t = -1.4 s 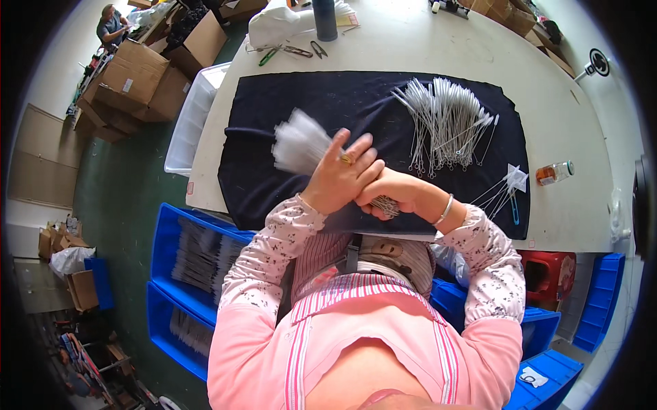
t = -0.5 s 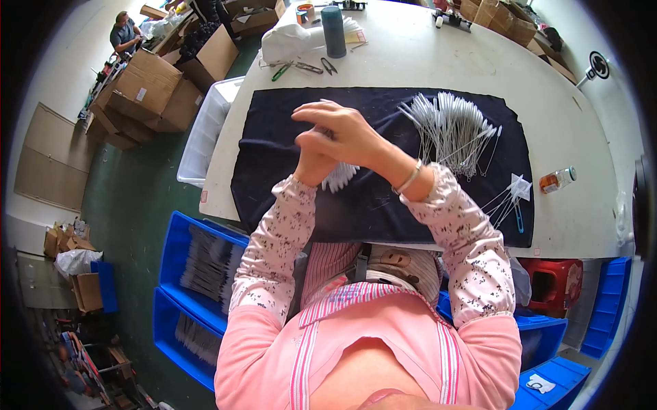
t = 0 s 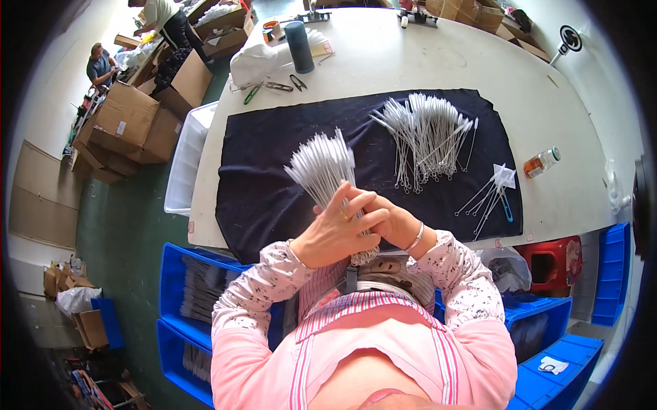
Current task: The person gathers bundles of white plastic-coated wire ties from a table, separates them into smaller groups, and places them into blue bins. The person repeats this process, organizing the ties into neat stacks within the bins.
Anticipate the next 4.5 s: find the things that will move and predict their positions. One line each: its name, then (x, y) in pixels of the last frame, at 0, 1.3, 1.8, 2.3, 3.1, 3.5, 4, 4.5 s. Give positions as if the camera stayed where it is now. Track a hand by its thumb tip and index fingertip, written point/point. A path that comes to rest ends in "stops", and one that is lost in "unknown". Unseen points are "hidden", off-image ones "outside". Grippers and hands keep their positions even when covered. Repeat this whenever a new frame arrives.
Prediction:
bundle of white-tipped wire brushes: (333, 189) (311, 187) (314, 186) (317, 186) (328, 179) (332, 178) (329, 180) (340, 183)
left hand: (367, 245)/(378, 239) (345, 234)/(332, 217) (344, 231)/(333, 213) (339, 223)/(326, 209) (345, 221)/(323, 206) (326, 207)/(324, 204) (325, 208)/(320, 214) (360, 228)/(344, 208)
right hand: (350, 213)/(334, 198) (323, 191)/(320, 186) (330, 186)/(327, 186) (340, 181)/(336, 182) (346, 177)/(331, 173) (345, 178)/(334, 177) (355, 173)/(340, 180) (363, 174)/(335, 179)

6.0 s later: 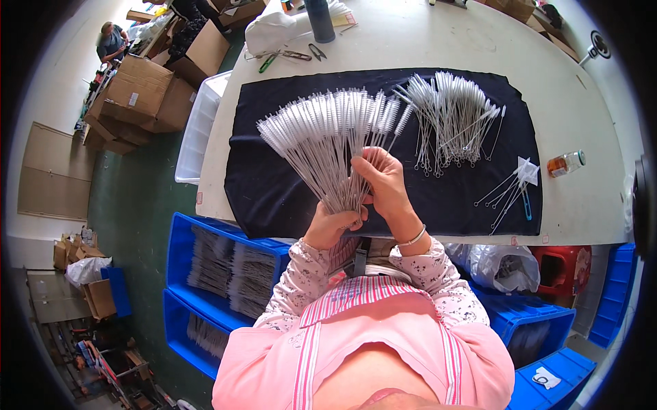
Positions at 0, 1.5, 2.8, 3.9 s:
bundle of white-tipped wire brushes: (335, 154) (340, 169) (342, 159) (339, 167)
right hand: (358, 156)/(359, 158) (341, 125)/(334, 111) (530, 136)/(530, 134) (362, 174)/(359, 167)

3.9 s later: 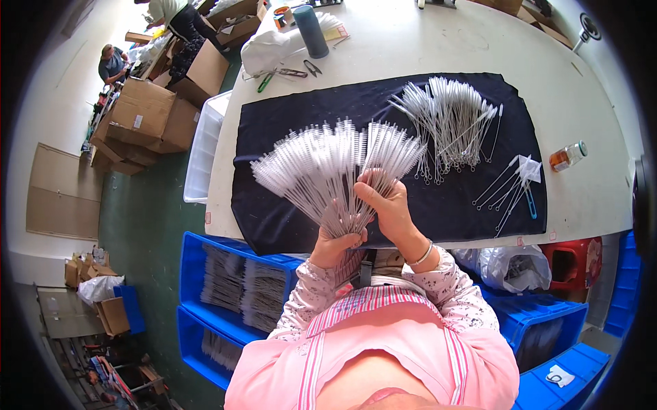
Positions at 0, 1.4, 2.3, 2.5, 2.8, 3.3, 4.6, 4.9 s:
bundle of white-tipped wire brushes: (339, 182) (323, 180) (331, 179) (327, 183) (329, 184) (351, 187) (268, 125) (276, 143)
left hand: (358, 236)/(348, 198) (353, 226)/(339, 206) (355, 234)/(350, 203) (355, 234)/(343, 199) (356, 238)/(347, 200) (364, 236)/(350, 196) (283, 159)/(262, 159) (289, 165)/(257, 168)
right hand: (360, 188)/(358, 181) (360, 167)/(358, 167) (346, 188)/(337, 180) (349, 185)/(344, 178) (354, 191)/(346, 179) (372, 192)/(356, 177) (476, 131)/(488, 135) (474, 120)/(481, 135)

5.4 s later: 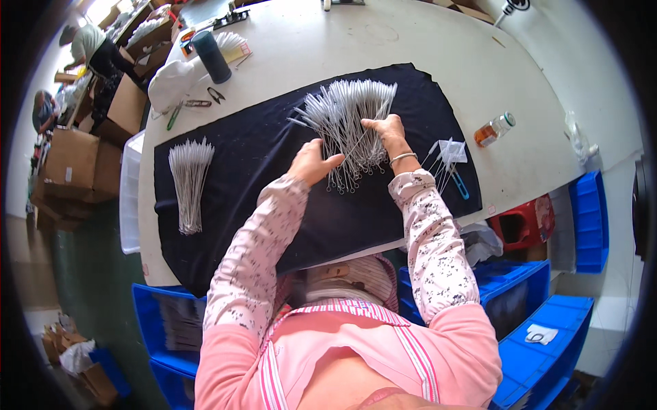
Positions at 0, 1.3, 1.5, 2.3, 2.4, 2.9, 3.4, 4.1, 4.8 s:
bundle of white-tipped wire brushes: (359, 125) (350, 117) (370, 102) (332, 100) (336, 91) (303, 172) (234, 195) (238, 229) (248, 201)
left hand: (335, 157)/(311, 141) (353, 146)/(322, 134) (353, 147)/(322, 133) (347, 132)/(342, 126) (341, 148)/(347, 134) (310, 188)/(330, 174) (259, 186)/(249, 179) (287, 248)/(267, 239) (289, 256)/(286, 225)
right hand: (358, 121)/(376, 126) (346, 131)/(357, 121) (362, 119)/(367, 115) (322, 120)/(331, 108) (319, 109)/(336, 97) (294, 194)/(281, 177) (189, 173)/(171, 132) (269, 173)/(261, 206) (242, 221)/(245, 205)

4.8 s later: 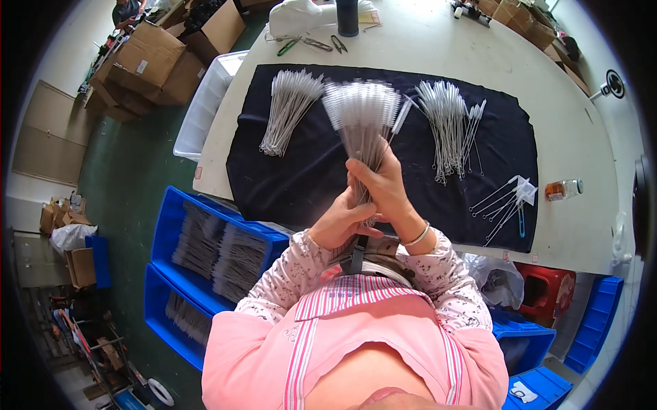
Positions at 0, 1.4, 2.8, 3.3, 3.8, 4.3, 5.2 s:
bundle of white-tipped wire brushes: (286, 112) (286, 112) (286, 112) (286, 112) (286, 112) (286, 112) (274, 97)
bundle of white-tipped wire brushes: (363, 143) (354, 150) (366, 158) (370, 180) (327, 139) (291, 106) hidden
left hand: (376, 211)/(378, 184) (355, 197)/(352, 186) (349, 189)/(356, 191) (371, 228)/(381, 224) (347, 177)/(335, 183) (300, 131)/(267, 120) (294, 117)/(288, 117)
right hand: (352, 158)/(357, 146) (358, 162)/(357, 159) (381, 154)/(368, 149) (368, 188)/(347, 168) (377, 158)/(352, 157) (364, 172)/(348, 176) (293, 95)/(290, 109)

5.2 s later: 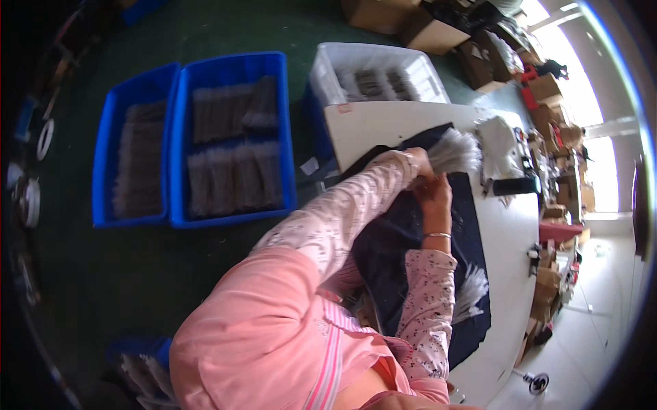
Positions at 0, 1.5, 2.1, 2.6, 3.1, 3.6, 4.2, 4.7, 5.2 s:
bundle of white-tipped wire brushes: (441, 159) (475, 251) (453, 233) (438, 234) (444, 209) (256, 108) (233, 105) (235, 113) hidden
left hand: (428, 183)/(420, 170) (442, 264)/(471, 220) (448, 247)/(454, 230) (440, 240)/(450, 222) (441, 231)/(445, 214) (264, 83)/(260, 76) (241, 92)/(232, 94) (244, 89)/(229, 91) (213, 109)/(226, 107)
right hand: (443, 171)/(426, 169) (441, 233)/(461, 222) (462, 253)/(492, 225) (448, 226)/(456, 225) (491, 222)/(475, 192) (361, 134)/(370, 118) (322, 120)/(329, 103) (321, 116)/(328, 101) (314, 120)/(311, 115)

